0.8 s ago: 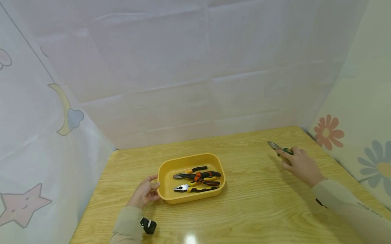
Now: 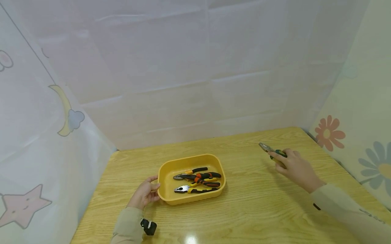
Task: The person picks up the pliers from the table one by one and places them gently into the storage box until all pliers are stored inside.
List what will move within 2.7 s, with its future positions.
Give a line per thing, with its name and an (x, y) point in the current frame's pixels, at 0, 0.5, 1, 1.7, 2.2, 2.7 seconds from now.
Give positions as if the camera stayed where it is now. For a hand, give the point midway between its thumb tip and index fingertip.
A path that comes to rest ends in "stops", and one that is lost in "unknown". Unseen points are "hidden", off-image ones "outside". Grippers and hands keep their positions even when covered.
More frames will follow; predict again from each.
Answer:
green and yellow handled pliers: (274, 153) (267, 154) (262, 154) (249, 157) (237, 160) hidden
right hand: (279, 158) (273, 161) (268, 161) (256, 164) (243, 166) unknown

